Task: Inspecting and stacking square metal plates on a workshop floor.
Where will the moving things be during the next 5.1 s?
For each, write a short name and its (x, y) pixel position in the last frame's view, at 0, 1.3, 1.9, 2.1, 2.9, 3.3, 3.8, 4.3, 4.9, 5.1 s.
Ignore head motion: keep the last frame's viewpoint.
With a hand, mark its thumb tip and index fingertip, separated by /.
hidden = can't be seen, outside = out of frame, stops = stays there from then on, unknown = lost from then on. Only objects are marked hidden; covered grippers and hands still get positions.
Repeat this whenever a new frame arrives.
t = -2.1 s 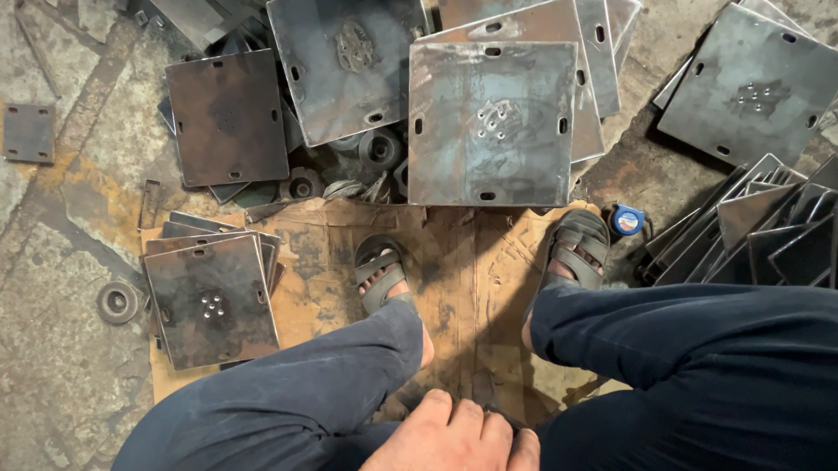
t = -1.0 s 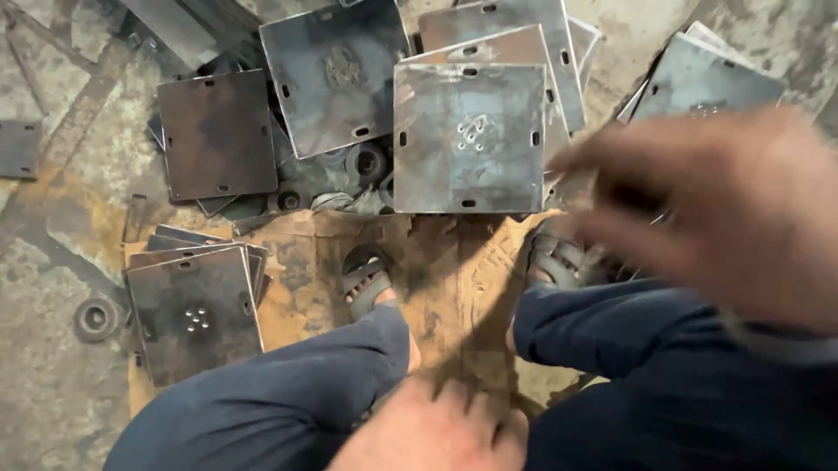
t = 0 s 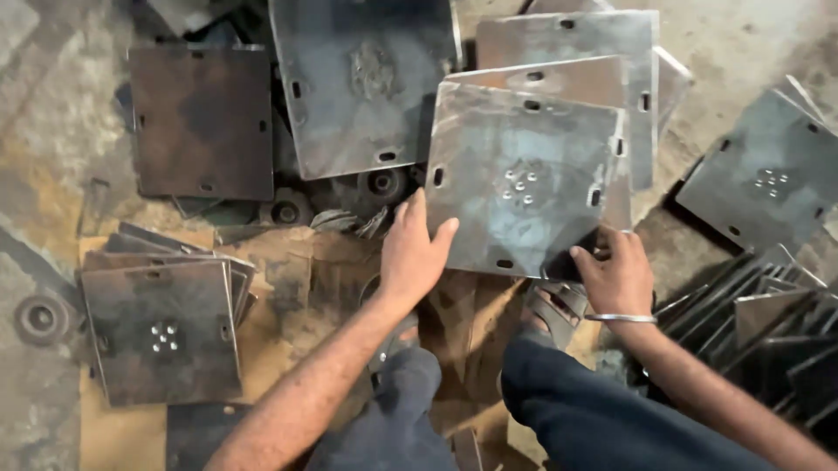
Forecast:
blue-grey square steel plate: (520, 186) (211, 283) (251, 279) (280, 277) stops
rust-patched square steel plate: hidden outside outside outside (585, 17) (607, 130) (574, 244) (573, 223) (564, 235) (563, 234)
left hand: (454, 224)/(419, 189) (174, 328)/(181, 326) outside outside (570, 133)/(577, 118) (559, 212)/(554, 148) (505, 252)/(497, 238) (502, 256)/(483, 212) (486, 306)/(467, 263) (485, 305)/(467, 263)
right hand: (575, 248)/(598, 230) (604, 268)/(607, 244) (567, 289)/(572, 265) (573, 297)/(575, 272) (691, 184)/(647, 175) (698, 189)/(681, 169) (643, 300)/(639, 280) (654, 274)/(692, 250) (610, 346)/(651, 303) (609, 345)/(650, 303)

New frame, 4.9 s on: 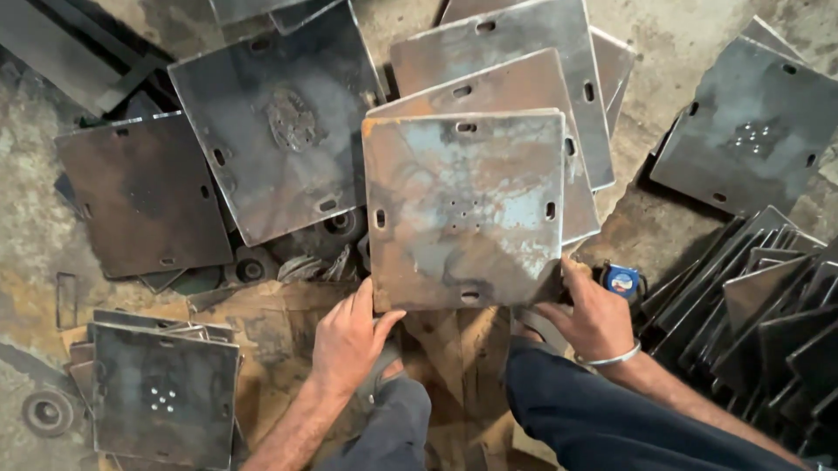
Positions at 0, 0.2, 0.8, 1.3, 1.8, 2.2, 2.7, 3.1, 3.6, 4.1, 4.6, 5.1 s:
left hand: (402, 315)/(371, 279) (401, 315)/(370, 279) (403, 314)/(372, 275) (403, 311)/(372, 269) (392, 235)/(373, 205) (393, 233)/(373, 202) (401, 272)/(370, 237) (408, 326)/(390, 292) (458, 319)/(462, 301) stops
right hand: (539, 309)/(564, 256) (538, 308)/(563, 255) (541, 308)/(566, 256) (540, 303)/(565, 250) (563, 227)/(574, 202) (562, 219)/(566, 205) (562, 196)/(576, 174) (473, 139)/(472, 116) (469, 133)/(475, 126) (465, 130)/(475, 125) (456, 136)/(470, 123) (466, 126)/(468, 121)

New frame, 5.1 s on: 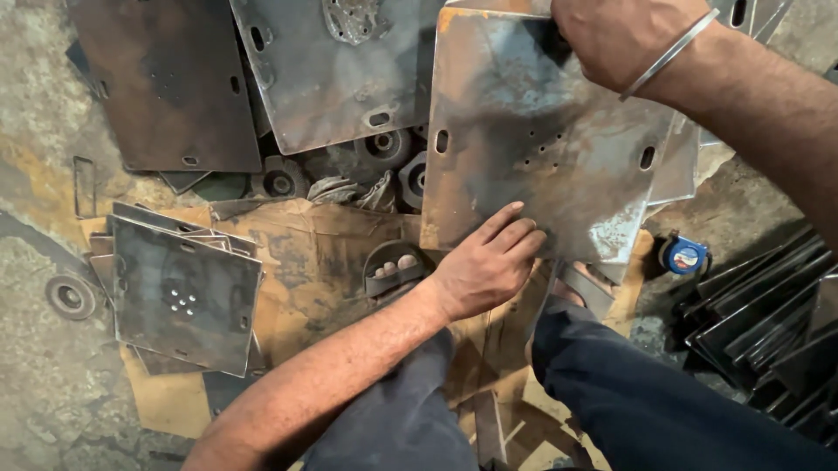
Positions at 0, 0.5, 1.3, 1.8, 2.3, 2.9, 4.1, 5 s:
rust-patched square steel plate: (542, 148) (539, 149) (559, 156) (541, 157) (538, 147) (534, 143) (548, 148) (540, 153)
left hand: (524, 265)/(528, 247) (520, 267)/(524, 251) (459, 174)/(451, 150) (442, 172)/(431, 158) (430, 252)/(412, 212) (430, 249)/(414, 211) (447, 254)/(424, 211) (524, 273)/(535, 246)
right hand: (588, 30)/(592, 24) (577, 38)/(586, 35) (670, 189)/(687, 165) (648, 178)/(660, 161) (487, 53)/(501, 21) (452, 36)/(458, 23) unknown

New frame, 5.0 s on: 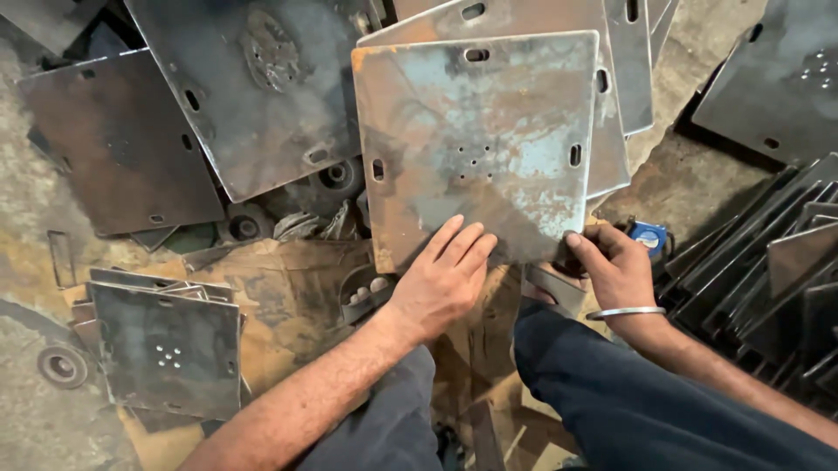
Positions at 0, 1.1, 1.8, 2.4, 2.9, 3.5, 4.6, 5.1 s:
left hand: (473, 279)/(479, 251) (428, 247)/(419, 219) (403, 279)/(376, 241) (402, 277)/(377, 242) (406, 276)/(386, 255) (388, 241)/(368, 208) (386, 216)/(366, 175) (386, 215)/(368, 174)
right hand: (573, 238)/(568, 238) (589, 230)/(584, 224) (577, 243)/(584, 227) (587, 217)/(590, 204) (589, 221)/(593, 208) (595, 184)/(602, 166) (587, 175)/(598, 166) (588, 173)/(602, 168)

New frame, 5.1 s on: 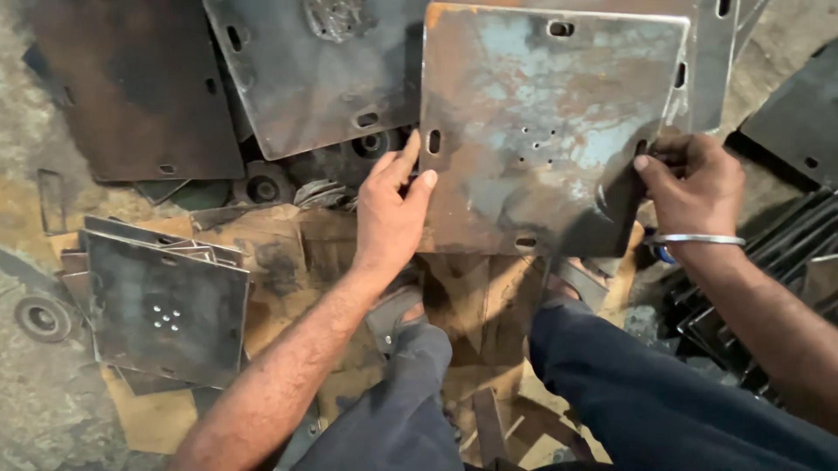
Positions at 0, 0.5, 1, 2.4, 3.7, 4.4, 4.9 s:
left hand: (432, 177)/(418, 130) (447, 226)/(423, 174) (455, 261)/(423, 203) (455, 195)/(421, 143) (439, 257)/(423, 219) (435, 259)/(412, 243) (434, 257)/(413, 242)
right hand: (642, 158)/(657, 154) (636, 204)/(643, 198) (640, 229)/(663, 215) (601, 259)/(642, 231) (610, 264)/(638, 223) (607, 266)/(630, 227) (601, 258)/(631, 241)

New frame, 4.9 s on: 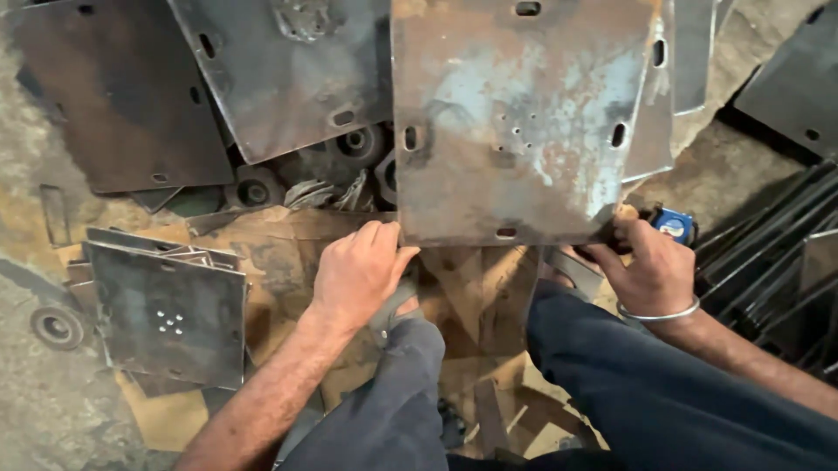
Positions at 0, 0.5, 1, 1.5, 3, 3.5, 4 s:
rust-patched square steel plate: (516, 131) (519, 129) (515, 139) (507, 133) (515, 166) (523, 146) (520, 142)
left hand: (415, 254)/(393, 240) (422, 256)/(395, 225) (494, 267)/(503, 242) (491, 260)/(497, 240) (427, 274)/(395, 222) (428, 261)/(404, 218) (425, 261)/(401, 224)
right hand: (588, 246)/(616, 227) (588, 249)/(620, 225) (589, 48)/(591, 19) (519, 15)/(534, 5) (587, 260)/(635, 194) (589, 260)/(634, 196) (587, 259)/(629, 201)

